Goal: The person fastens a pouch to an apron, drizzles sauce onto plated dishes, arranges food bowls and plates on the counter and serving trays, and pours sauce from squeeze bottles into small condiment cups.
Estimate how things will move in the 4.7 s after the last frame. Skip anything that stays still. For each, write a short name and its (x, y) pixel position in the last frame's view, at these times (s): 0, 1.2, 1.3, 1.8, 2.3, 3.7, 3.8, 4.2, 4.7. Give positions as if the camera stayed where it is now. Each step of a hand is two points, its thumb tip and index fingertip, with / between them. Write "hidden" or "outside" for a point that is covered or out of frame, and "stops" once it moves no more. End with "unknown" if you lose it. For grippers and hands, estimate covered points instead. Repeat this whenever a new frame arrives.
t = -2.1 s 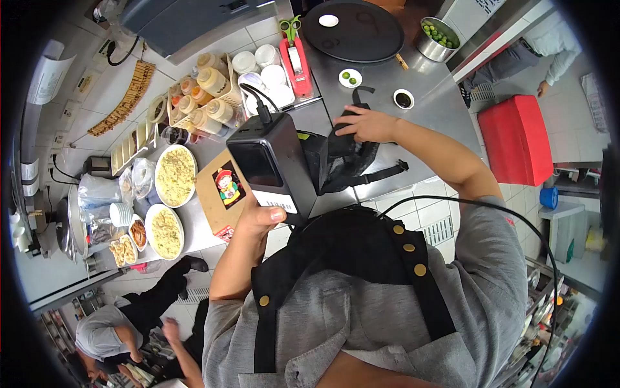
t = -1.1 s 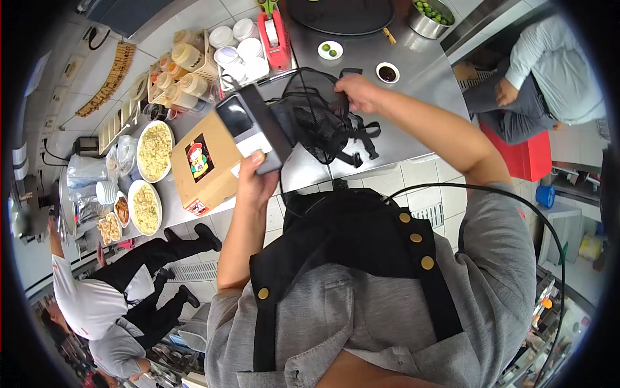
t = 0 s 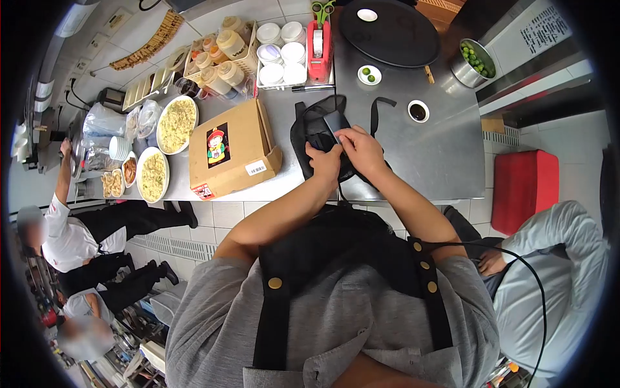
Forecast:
dark gray power bank: (335, 126) (347, 127) (345, 128) (351, 125) (350, 123) hidden hidden (342, 121) (345, 118)
black mesh waist pouch: (322, 134) (343, 137) (341, 136) (345, 136) (344, 134) (340, 131) (338, 128) (334, 122) (332, 125)
left hand: (339, 145)/(310, 145) (320, 144)/(335, 139) (321, 145)/(336, 142) (332, 146)/(344, 136) (337, 163)/(355, 155) (321, 128)/(324, 113) (324, 124)/(323, 118) (341, 173)/(343, 167) (370, 170)/(380, 166)
right hand: (343, 138)/(341, 134) (355, 199)/(347, 186) (364, 181)/(354, 170) (375, 183)/(376, 168) (370, 188)/(377, 171) (326, 143)/(341, 119) (324, 140)/(341, 116) (333, 136)/(345, 113) (349, 125)/(355, 109)

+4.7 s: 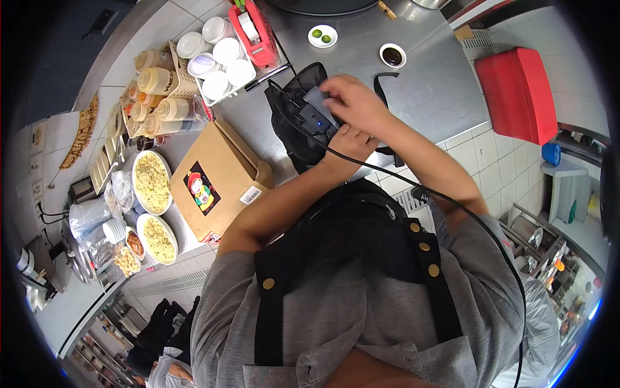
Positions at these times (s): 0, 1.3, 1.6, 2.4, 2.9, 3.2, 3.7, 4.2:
dark gray power bank: (319, 103) (331, 108) hidden hidden hidden hidden hidden hidden
black mesh waist pouch: (308, 116) (323, 115) (335, 126) (335, 141) (333, 142) (341, 148) (342, 147) (382, 154)
left hand: (369, 146)/(378, 137) (359, 142)/(364, 140) (316, 116)/(323, 114) (316, 111)/(309, 112) (273, 100)/(271, 87) (294, 116)/(299, 105) (302, 110)/(307, 101) (359, 143)/(348, 132)
right hand: (328, 110)/(326, 87) (371, 150)/(374, 150) (386, 163)/(387, 160) (331, 119)/(337, 113) (368, 143)/(369, 130) (386, 174)/(390, 161) (389, 170)/(389, 165) (411, 147)/(416, 142)

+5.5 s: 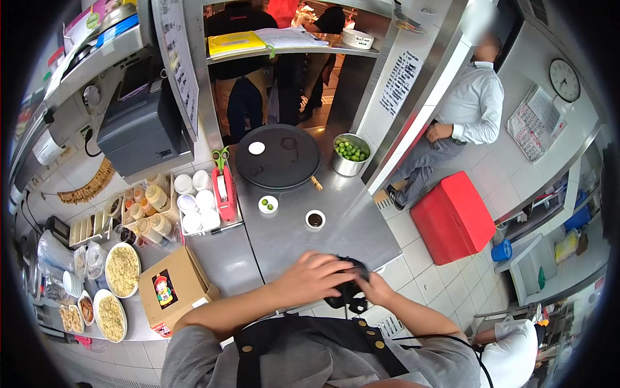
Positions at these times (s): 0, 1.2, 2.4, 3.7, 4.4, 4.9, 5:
left hand: (343, 289)/(344, 280) (213, 383)/(220, 384) outside (205, 343)/(206, 336) (196, 318)/(205, 314) (226, 318)/(236, 313) (233, 320)/(240, 314)
right hand: (354, 275)/(348, 275) (362, 357)/(361, 353) (371, 377)/(374, 375) (319, 348)/(304, 333) (296, 328)/(297, 327) (288, 307)/(288, 318) (285, 310)/(286, 318)

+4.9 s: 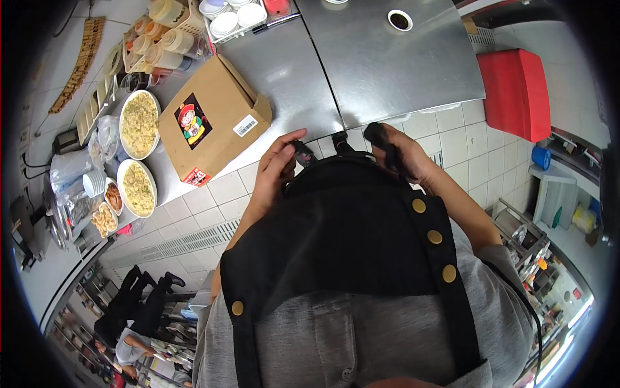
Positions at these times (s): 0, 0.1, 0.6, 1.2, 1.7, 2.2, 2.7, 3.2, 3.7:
left hand: (290, 145)/(303, 133) (299, 145)/(308, 135) (298, 152)/(296, 141) (304, 163)/(302, 152) (320, 183)/(314, 170) (312, 170)/(313, 163) (321, 190)/(312, 149) (270, 214)/(277, 201) (194, 174)/(184, 167)
right hand: (384, 126)/(381, 142) (375, 129)/(375, 141) (350, 143)/(349, 149) (350, 148)/(350, 156) (340, 170)/(342, 167) (336, 167)/(338, 166) (323, 175)/(323, 165) (330, 136)/(334, 131) (235, 110)/(237, 94)

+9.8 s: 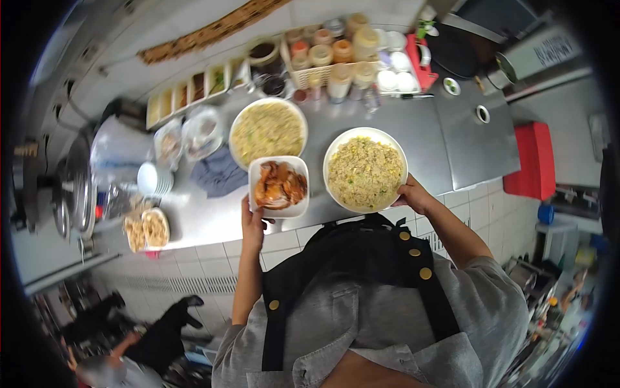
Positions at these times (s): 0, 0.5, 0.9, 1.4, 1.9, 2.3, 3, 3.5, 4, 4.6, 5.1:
square white dish of roast chicken: (279, 186) (354, 161) stops
round white plate of fried rice: (365, 171) (404, 154) stops
squeeze bottle of brown sauce: (363, 80) (363, 80) (363, 80) (372, 81) (389, 95) (318, 134) (314, 144) (363, 107) (371, 105) stops
translucent squeeze bottle of dark sauce: (339, 82) (339, 82) (339, 82) (339, 82) (339, 82) (339, 82) (339, 82) (339, 82) (339, 82) (339, 82) (346, 96)
left hand: (262, 206)/(257, 192) (333, 168)/(322, 159) (377, 84)/(361, 66) (385, 88)/(372, 70) (419, 115)/(405, 81) (334, 141)/(350, 129) (336, 151)/(346, 140) (379, 125)/(379, 91) (361, 87)/(342, 66) (351, 94)/(334, 68) (367, 109)/(357, 85)
right hand: (396, 190)/(388, 172) (435, 158)/(437, 153) (409, 122)/(410, 110) (432, 139)/(432, 128) (442, 152)/(443, 143) (439, 163)/(439, 153) (433, 164)/(433, 156) (456, 183)/(458, 175) (461, 185)/(464, 179) (455, 182)/(457, 175) (452, 176)/(453, 168)

